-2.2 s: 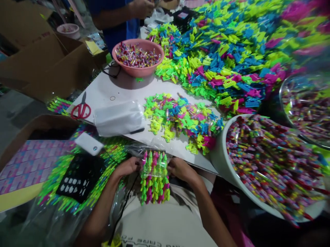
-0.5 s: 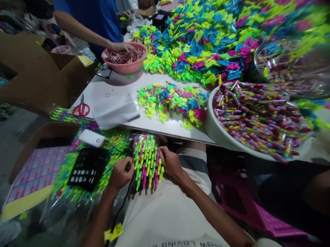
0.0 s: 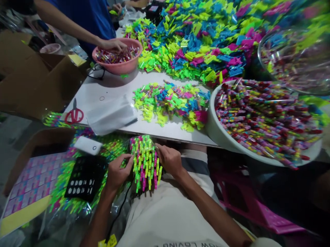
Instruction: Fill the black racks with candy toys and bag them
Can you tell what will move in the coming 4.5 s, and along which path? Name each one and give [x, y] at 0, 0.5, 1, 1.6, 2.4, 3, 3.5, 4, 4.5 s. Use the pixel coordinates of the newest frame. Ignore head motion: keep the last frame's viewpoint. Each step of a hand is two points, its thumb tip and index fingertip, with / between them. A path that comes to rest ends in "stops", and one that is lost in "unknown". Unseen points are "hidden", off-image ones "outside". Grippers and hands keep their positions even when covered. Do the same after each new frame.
black rack filled with candy toys: [146, 163] [148, 164] [151, 165] [151, 166] [153, 171] [153, 170] [153, 172] [153, 167] [157, 175]
clear plastic bag: [143, 148] [145, 150] [148, 152] [149, 157] [152, 165] [153, 168] [152, 172] [155, 182] [157, 176]
left hand: [133, 157]/[133, 157] [135, 160]/[135, 162] [135, 169]/[138, 167] [137, 172]/[135, 179] [142, 190]/[139, 199] [143, 199]/[140, 207] [145, 209]/[140, 217] [142, 203]/[140, 214] [181, 176]/[175, 174]
right hand: [156, 149]/[154, 146] [158, 152]/[155, 150] [165, 156]/[159, 153] [163, 165]/[162, 168] [169, 181]/[171, 186] [172, 187]/[175, 194] [172, 190]/[178, 200] [177, 172]/[177, 183] [178, 176]/[176, 177]

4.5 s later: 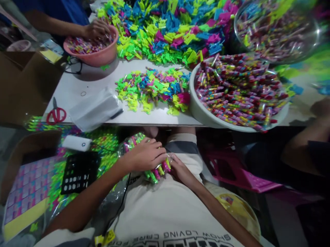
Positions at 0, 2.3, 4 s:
black rack filled with candy toys: [146, 159] [119, 150] [140, 136]
clear plastic bag: [146, 161] [136, 153] [148, 139]
left hand: [167, 156]/[163, 156] [120, 163]/[130, 161] [101, 179]/[110, 178]
right hand: [166, 157]/[165, 159] [140, 138]/[149, 140] [147, 106]/[160, 125]

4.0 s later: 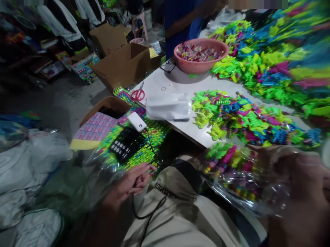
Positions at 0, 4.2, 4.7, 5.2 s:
black rack with holes: [125, 145] [125, 145] [130, 144] [134, 135]
left hand: [148, 165]/[152, 169] [157, 182]/[159, 179] [131, 146]/[123, 136] [140, 141]/[131, 121]
right hand: [301, 155]/[280, 180] [190, 162]/[186, 156] [217, 189]/[211, 185] [237, 160]/[232, 158]

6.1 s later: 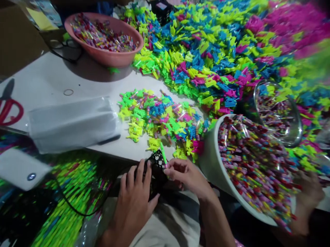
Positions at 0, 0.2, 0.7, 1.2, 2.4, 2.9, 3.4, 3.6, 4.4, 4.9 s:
black rack with holes: [155, 173] [159, 180] [158, 195] [161, 195] [143, 193] [153, 182] [155, 169] [154, 182] [156, 155] [159, 162]
green candy toy: [163, 154] [172, 153] [170, 155] [171, 167] [130, 166] [144, 159] [142, 164] [143, 162] [152, 133] [155, 140]
yellow candy toy: hidden hidden hidden hidden hidden [171, 164] [144, 177] [145, 174] [151, 141] [155, 149]
left hand: [153, 187]/[149, 163] [157, 192]/[149, 166] [154, 192]/[150, 185] [157, 195]/[153, 193] [134, 177]/[135, 168] [142, 168]/[142, 168] [146, 173]/[141, 171] [144, 172]/[142, 168] [146, 157]/[142, 140] [151, 151]/[154, 150]
right hand: [163, 169]/[165, 170] [165, 165]/[165, 167] [164, 164]/[167, 168] [158, 168]/[154, 166] [157, 141]/[151, 138] [154, 164]/[151, 161] [147, 174]/[144, 176] [160, 164]/[157, 160] [188, 121]/[183, 120] [168, 161]/[174, 166]

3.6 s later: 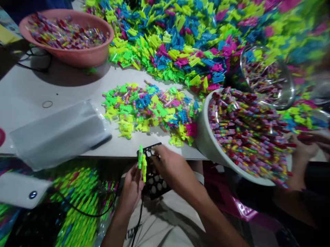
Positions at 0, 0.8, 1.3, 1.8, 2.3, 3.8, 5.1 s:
black rack with holes: [155, 173] [150, 148] [155, 153] [158, 152] [158, 149] [153, 148] [156, 150]
green candy toy: [140, 157] [142, 127] [146, 133] [144, 142] [144, 141] [140, 129] [138, 128]
yellow candy toy: [144, 167] [143, 135] [148, 142] [149, 151] [148, 149] [143, 139] [142, 138]
green candy toy: hidden hidden [172, 146] [163, 155] [154, 159] [146, 150] [145, 147]
yellow candy toy: hidden hidden hidden hidden hidden [157, 152] [149, 157]
left hand: [142, 166]/[141, 163] [141, 152]/[134, 136] [144, 144]/[147, 143] [140, 150]/[144, 153] [140, 151]/[144, 152] [141, 152]/[146, 151] [142, 149]/[143, 152]
right hand: [156, 155]/[152, 152] [175, 107]/[171, 107] [163, 151]/[170, 154] [153, 158]/[150, 161] [155, 162]/[149, 162] [153, 158]/[150, 161] [170, 135]/[170, 136]

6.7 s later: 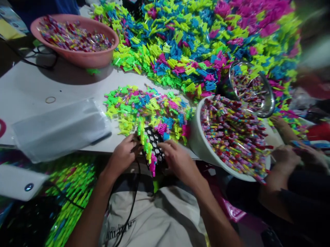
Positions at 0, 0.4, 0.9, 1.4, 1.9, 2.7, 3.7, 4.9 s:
black rack with holes: [154, 148] [155, 146] [154, 148] [155, 147] [155, 149] [157, 158] [158, 155] [159, 156]
green candy toy: [139, 128] [139, 127] [138, 128] [138, 127] [138, 129] [139, 138] stops
yellow candy toy: [142, 137] [142, 135] [141, 137] [140, 136] [141, 138] [143, 147] stops
green candy toy: [145, 143] [145, 143] [145, 145] [144, 144] [144, 146] [146, 156] stops
yellow candy toy: [149, 153] [149, 152] [148, 154] [147, 153] [148, 155] [150, 166] stops
pink candy toy: [153, 165] [153, 164] [152, 165] [151, 165] [152, 167] [154, 179] stops
blue candy toy: hidden hidden [182, 149] [159, 174] [157, 178] [159, 190] [159, 191] [161, 189]
pink candy toy: [161, 128] [161, 128] [161, 128] [161, 128] [161, 129] [155, 132] [146, 135] [146, 135]
left hand: [139, 147]/[142, 149] [140, 147]/[142, 150] [140, 147]/[143, 148] [142, 146]/[144, 147] [140, 148]/[141, 150] [142, 156]/[145, 154] [140, 141]/[143, 138] [141, 140]/[145, 136]
right hand: [166, 152]/[156, 146] [169, 130]/[164, 127] [169, 154]/[167, 151] [157, 175]/[153, 176] [170, 134]/[169, 134] [147, 135]/[147, 139] [160, 133]/[163, 134] [150, 121]/[154, 123]

